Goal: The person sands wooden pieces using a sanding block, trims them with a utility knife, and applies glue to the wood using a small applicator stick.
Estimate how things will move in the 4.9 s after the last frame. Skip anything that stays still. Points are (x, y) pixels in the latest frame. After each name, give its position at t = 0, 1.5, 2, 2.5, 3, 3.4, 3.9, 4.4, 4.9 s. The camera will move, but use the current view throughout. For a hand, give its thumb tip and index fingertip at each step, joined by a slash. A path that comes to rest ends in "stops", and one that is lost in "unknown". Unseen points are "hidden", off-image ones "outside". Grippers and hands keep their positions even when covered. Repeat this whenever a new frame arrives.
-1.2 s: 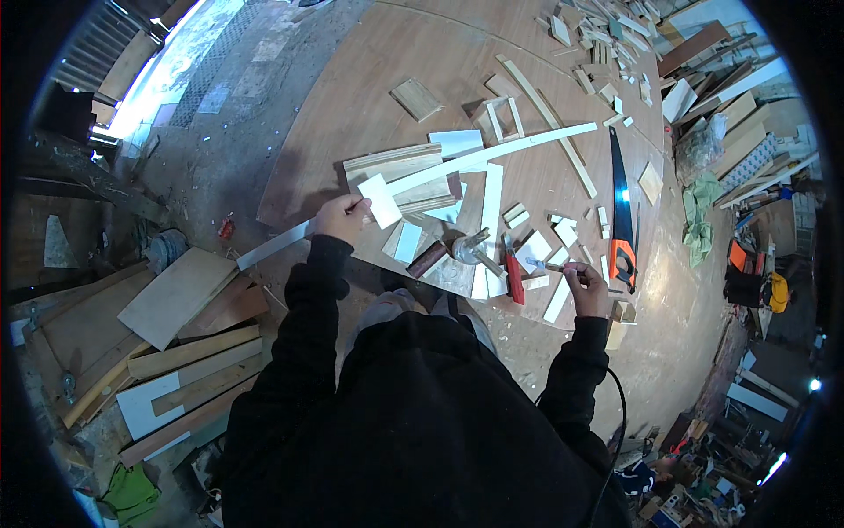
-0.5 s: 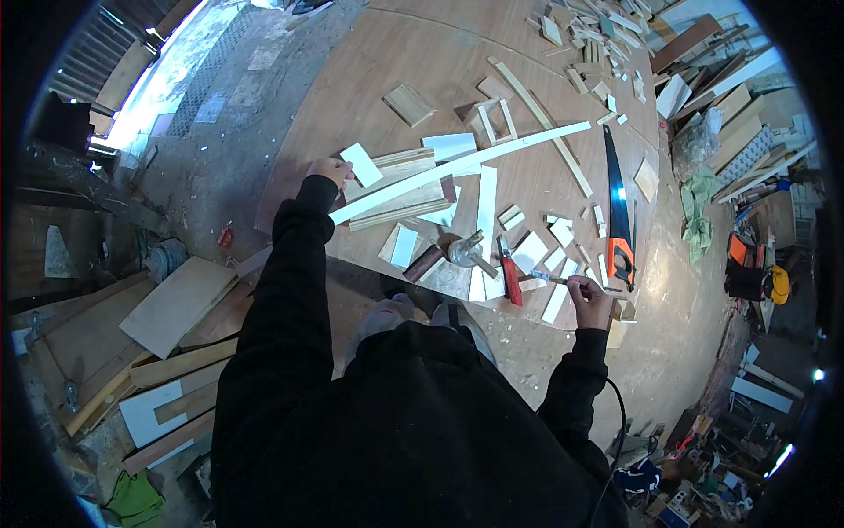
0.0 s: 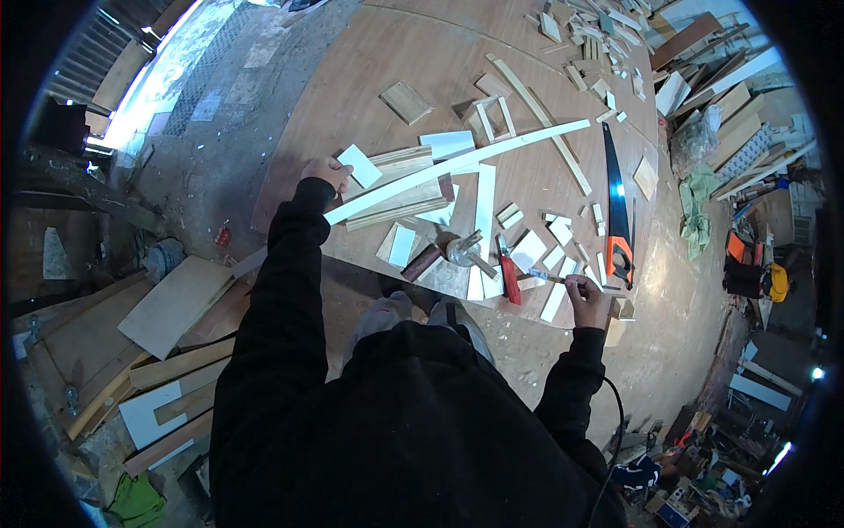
flat rectangular plywood piece: (401, 246) (400, 241) (411, 308) (501, 317) (533, 306) (535, 305) (532, 302) (528, 302) (537, 314)
small glue applicator stick: (558, 279) (559, 242) (518, 277) (549, 312) (567, 304) (579, 280) (570, 306) (569, 322) (567, 293)
left hand: (351, 168)/(343, 175) (392, 256)/(396, 256) (429, 328)/(441, 316) (498, 345)/(507, 374) (526, 338)/(544, 371) (531, 331)/(546, 366) (527, 329)/(547, 359) (524, 333)/(545, 360) (536, 343)/(555, 364)
right hand: (568, 281)/(569, 279) (585, 244)/(581, 236) (542, 278)/(539, 268) (572, 315)/(566, 302) (587, 308)/(585, 290) (594, 292)/(598, 273) (586, 320)/(585, 298) (595, 318)/(578, 309) (585, 298)/(567, 297)

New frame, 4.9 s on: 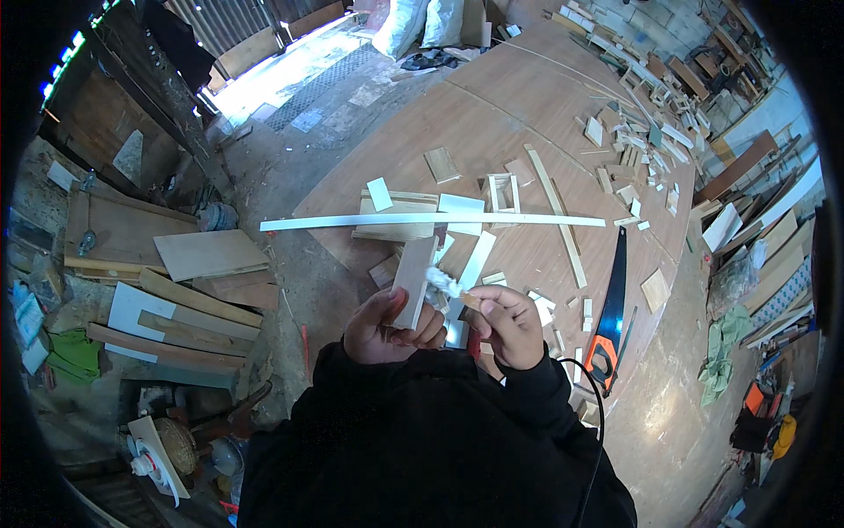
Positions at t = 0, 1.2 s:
right hand: (480, 307)/(461, 299) (488, 293)/(472, 283)

